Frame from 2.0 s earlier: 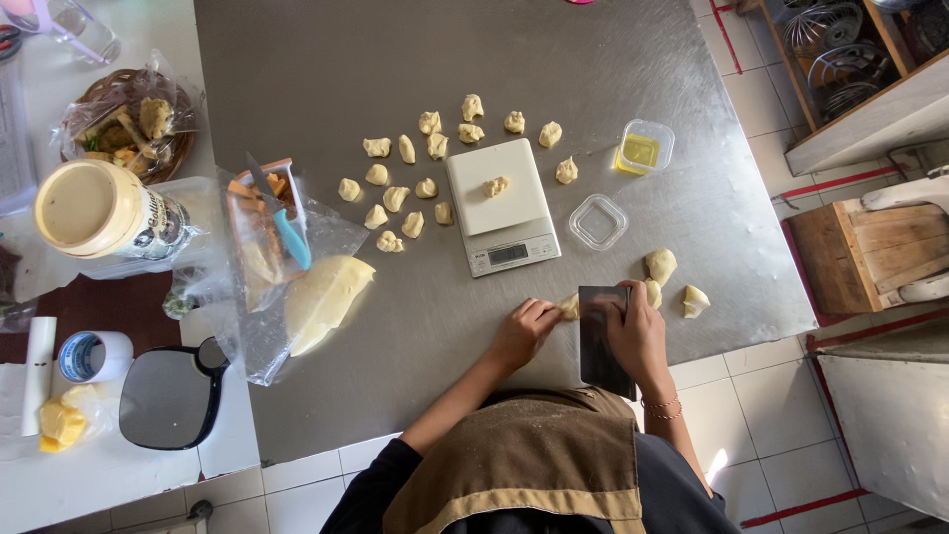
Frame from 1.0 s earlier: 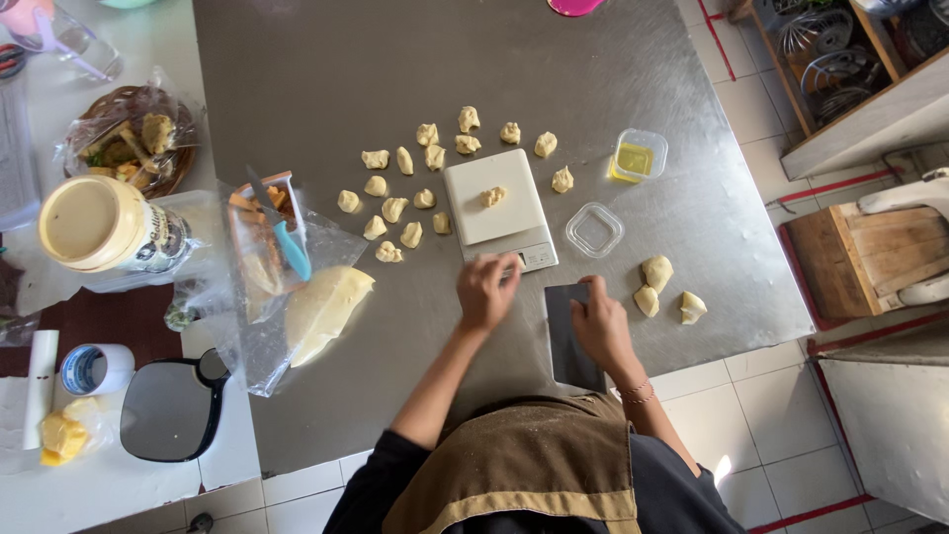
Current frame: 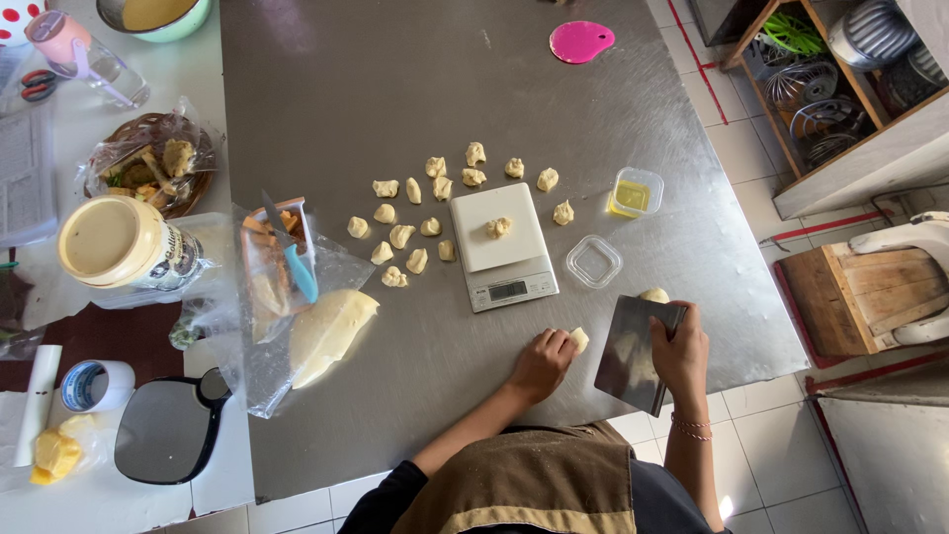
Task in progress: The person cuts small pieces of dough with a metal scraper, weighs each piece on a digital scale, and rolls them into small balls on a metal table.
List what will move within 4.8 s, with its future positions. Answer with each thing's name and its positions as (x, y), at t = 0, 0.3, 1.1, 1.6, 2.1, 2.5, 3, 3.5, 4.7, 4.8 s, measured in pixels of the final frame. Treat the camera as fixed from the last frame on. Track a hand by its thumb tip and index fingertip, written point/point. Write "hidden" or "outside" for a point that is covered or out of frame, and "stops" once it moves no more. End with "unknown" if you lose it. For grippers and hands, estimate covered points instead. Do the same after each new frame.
metal dough scraper: (635, 353) (630, 353) (636, 353) (649, 342) (744, 346) (747, 355) (603, 370) (615, 341) (732, 365) (734, 374)
small dough piece: (500, 227) (500, 227) (498, 224) (468, 254) (441, 280) stops
small dough piece: (575, 341) (576, 344) (568, 347) (568, 347) (580, 336) (576, 336) (569, 333) (534, 289) (497, 239) (497, 239)
small dough scrap: hidden hidden hidden hidden hidden hidden hidden (576, 320) (608, 335) (610, 337)
left hand: (575, 352)/(571, 345) (578, 364)/(568, 355) (501, 224)/(505, 211) (465, 299)/(441, 276) (587, 347)/(585, 325) (581, 344)/(582, 325) (571, 342)/(571, 322) (549, 303)/(534, 283) (633, 344)/(612, 337) (626, 347)/(613, 335)
right hand: (655, 319)/(668, 310) (651, 319)/(665, 311) (657, 319)/(671, 310) (670, 312)/(686, 303) (781, 320)/(807, 317) (785, 332)/(811, 330) (595, 332)/(603, 318) (625, 300)/(637, 294) (772, 343)/(792, 346) (775, 349)/(796, 355)

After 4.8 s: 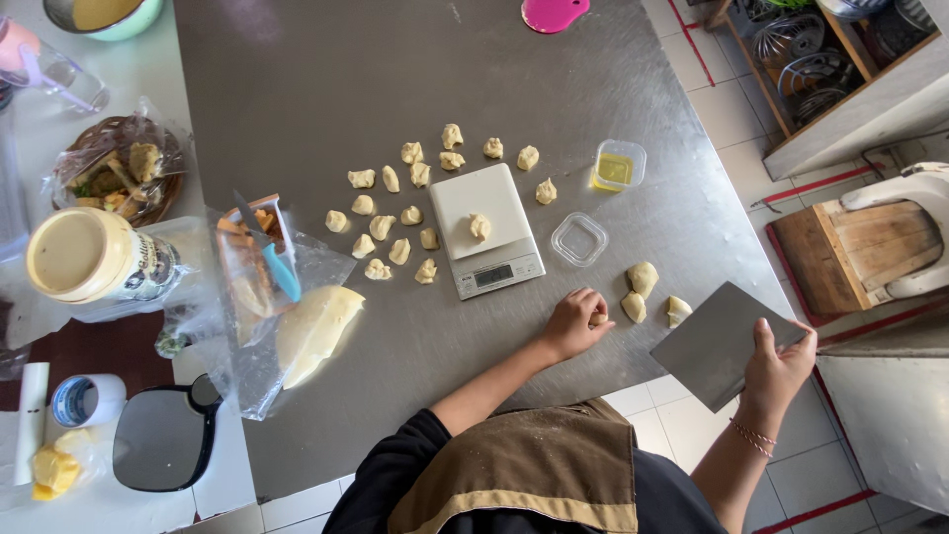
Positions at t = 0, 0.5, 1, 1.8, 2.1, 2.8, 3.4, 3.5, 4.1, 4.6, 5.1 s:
metal dough scraper: (722, 346) (642, 327) (506, 271) (559, 289) (652, 312) (649, 319) (643, 317) (644, 316) (729, 318) (777, 412) (724, 348)
small dough piece: (479, 227) (479, 227) (466, 241) (468, 227) (468, 227) (468, 227) (472, 225) (459, 233) (413, 290) stops
small dough scrap: (598, 317) (575, 309) (575, 309) (575, 309) (575, 309) (570, 312) stops
small dough piece: (633, 307) (633, 307) (633, 307) (633, 307) (633, 307) (633, 307) (633, 307) (633, 307) (633, 307) (642, 295) (482, 222)
left hand: (614, 326)/(600, 315) (571, 316)/(566, 292) (467, 241)/(464, 238) (504, 282)/(496, 277) (565, 295)/(563, 289) (572, 311)/(571, 309) (474, 232)/(477, 220) (455, 235)/(455, 227) (507, 282)/(501, 261) (652, 301)/(643, 284) (489, 226)/(462, 211)
right hand: (760, 319)/(782, 323) (669, 294)/(683, 289) (501, 234)/(509, 217) (572, 254)/(582, 243) (681, 280)/(698, 276) (679, 289)/(692, 288) (671, 285)/(686, 284) (672, 284)/(686, 284) (773, 298)/(795, 299) (833, 405)/(855, 411) (767, 327)/(784, 331)

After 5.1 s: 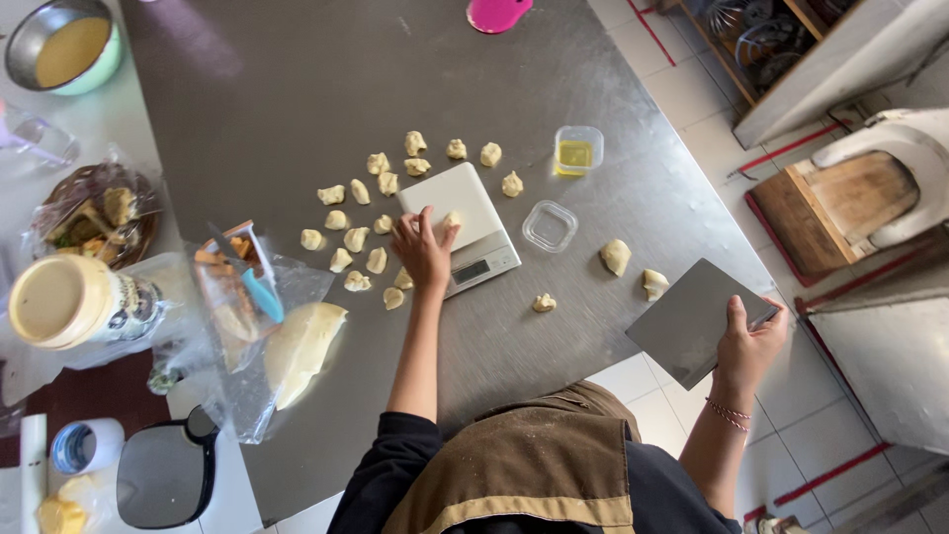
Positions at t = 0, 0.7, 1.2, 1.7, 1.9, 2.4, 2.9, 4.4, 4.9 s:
metal dough scraper: (697, 322) (672, 309) (639, 305) (573, 319) (548, 306) (477, 267) (477, 247) (611, 299) (573, 293)
small dough scrap: (544, 303) (544, 300) (531, 296) (513, 303) (513, 303) (513, 303) (513, 303) (531, 309) (519, 308)
small dough piece: (451, 223) (447, 220) (447, 220) (447, 220) (447, 220) (437, 237) (440, 228) stops
left hand: (457, 225)/(429, 213) (550, 306)/(557, 290) (531, 304)/(532, 291) (523, 292)/(515, 281) (456, 244)/(440, 236) (436, 240)/(434, 238) (438, 267)/(433, 262) (541, 311)/(531, 309) (449, 239)/(430, 229)
right hand: (735, 298)/(752, 299) (706, 280)/(724, 281) (669, 273)/(682, 271) (586, 282)/(598, 277) (551, 269)/(565, 255) (438, 225)/(443, 211) (468, 211)/(474, 196) (627, 262)/(642, 258) (583, 252)/(596, 243)

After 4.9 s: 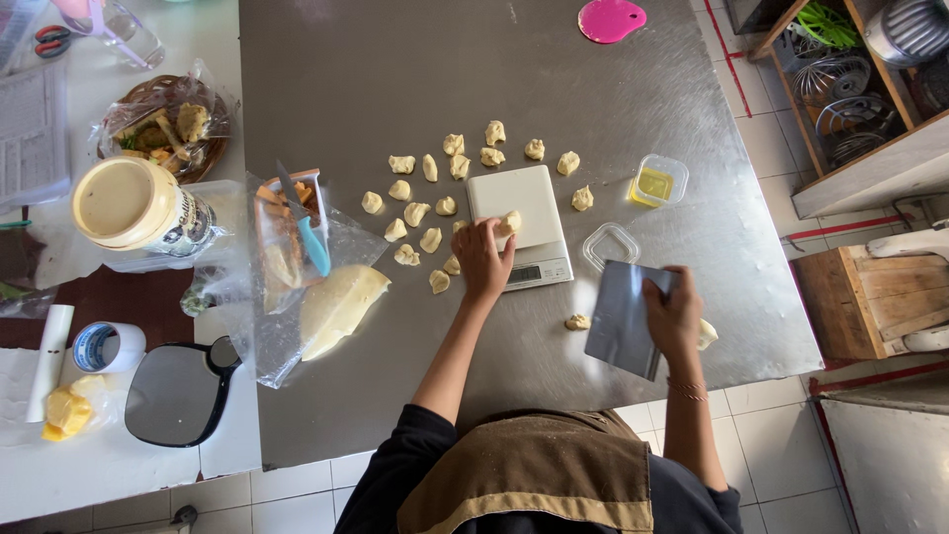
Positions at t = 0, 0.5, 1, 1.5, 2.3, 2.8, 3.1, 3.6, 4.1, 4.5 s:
metal dough scraper: (627, 319) (539, 264) (532, 258) (511, 253) (664, 322) stops
small dough piece: (510, 224) (500, 236) (487, 243) (492, 239) (501, 234) stops
left hand: (512, 238)/(497, 224) (503, 239)/(501, 233) (494, 243)/(484, 236) (485, 242)/(478, 237) (582, 340)/(578, 318) (582, 338)/(580, 320) (587, 343)/(576, 326) (582, 328)/(575, 317) (582, 327)/(575, 321) (579, 316)/(564, 291)
right hand: (647, 281)/(662, 275) (523, 222)/(531, 206) (507, 222)/(512, 210) (493, 214)/(500, 203) (693, 286)/(707, 286) (692, 296)/(706, 296) stops

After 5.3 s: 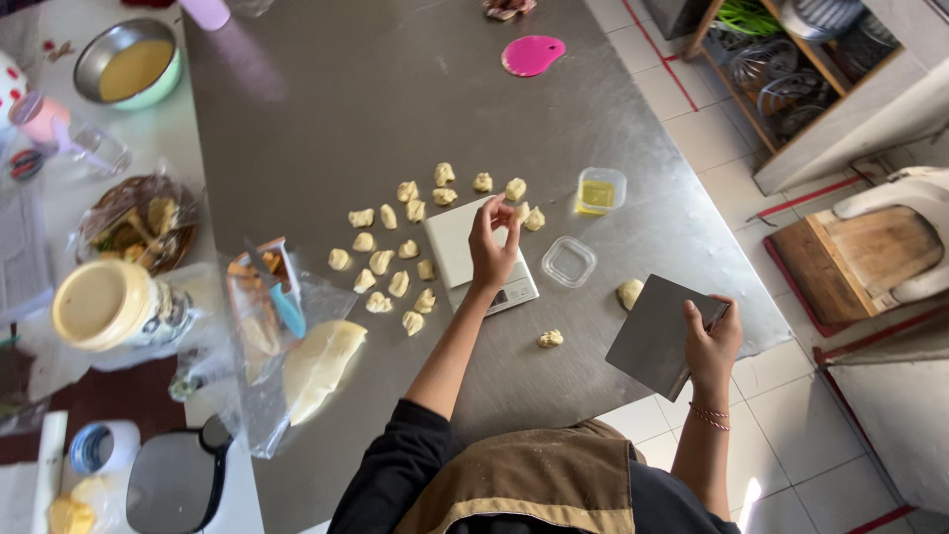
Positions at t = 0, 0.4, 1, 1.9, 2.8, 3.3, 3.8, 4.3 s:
metal dough scraper: (661, 335) (745, 380) (751, 401) (698, 362) (663, 350) (567, 317) (575, 334) (558, 358)
small dough piece: (519, 212) (543, 185) (538, 193) stops
small dough piece: (672, 313) (672, 313) (680, 307) (476, 233) stops
left hand: (517, 223)/(503, 201) (571, 205)/(562, 177) (673, 321)/(704, 306) (542, 289)/(532, 274) (557, 342)/(555, 328) (463, 257)/(455, 246) (538, 340)/(535, 330) (538, 345)/(530, 336)
right hand: (688, 304)/(704, 302) (789, 357)/(808, 360) (795, 379)/(813, 382) (729, 332)/(747, 332) (691, 320)/(707, 319) (576, 278)/(590, 269) (579, 294)/(591, 282) (552, 319)/(558, 310)

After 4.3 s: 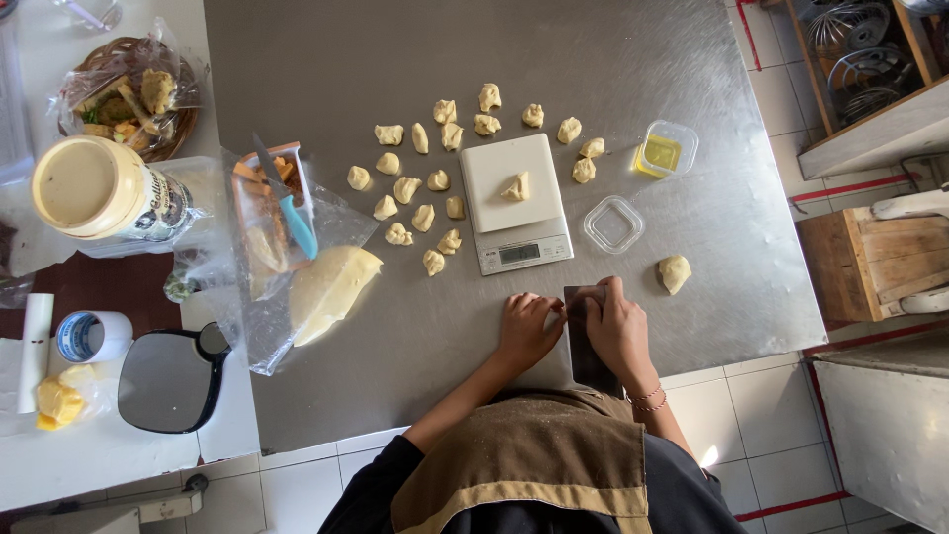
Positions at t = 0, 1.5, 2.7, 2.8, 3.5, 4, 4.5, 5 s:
metal dough scraper: (592, 338) (626, 333) (616, 336) (617, 334) (626, 335) (672, 344) (737, 356) (707, 333)
small dough piece: (516, 188) (516, 188) (514, 193) (517, 189) (572, 197) (593, 207) (583, 208) (583, 208)
larger dough piece: (673, 273) (673, 273) (673, 273) (673, 273) (673, 273) (673, 273) (661, 289) (519, 201)
left hand: (566, 319)/(560, 308) (571, 327)/(567, 319) (521, 220)/(511, 193) (516, 202)/(513, 176) (582, 215)/(585, 199) (610, 222)/(618, 204) (658, 305)/(666, 285) (488, 233)/(481, 219)
right hand: (592, 298)/(600, 288) (647, 293)/(663, 284) (631, 295)/(645, 286) (633, 296)/(649, 286) (646, 296)/(663, 289) (698, 308)/(715, 307) (776, 328)/(799, 332) (738, 300)/(761, 303)

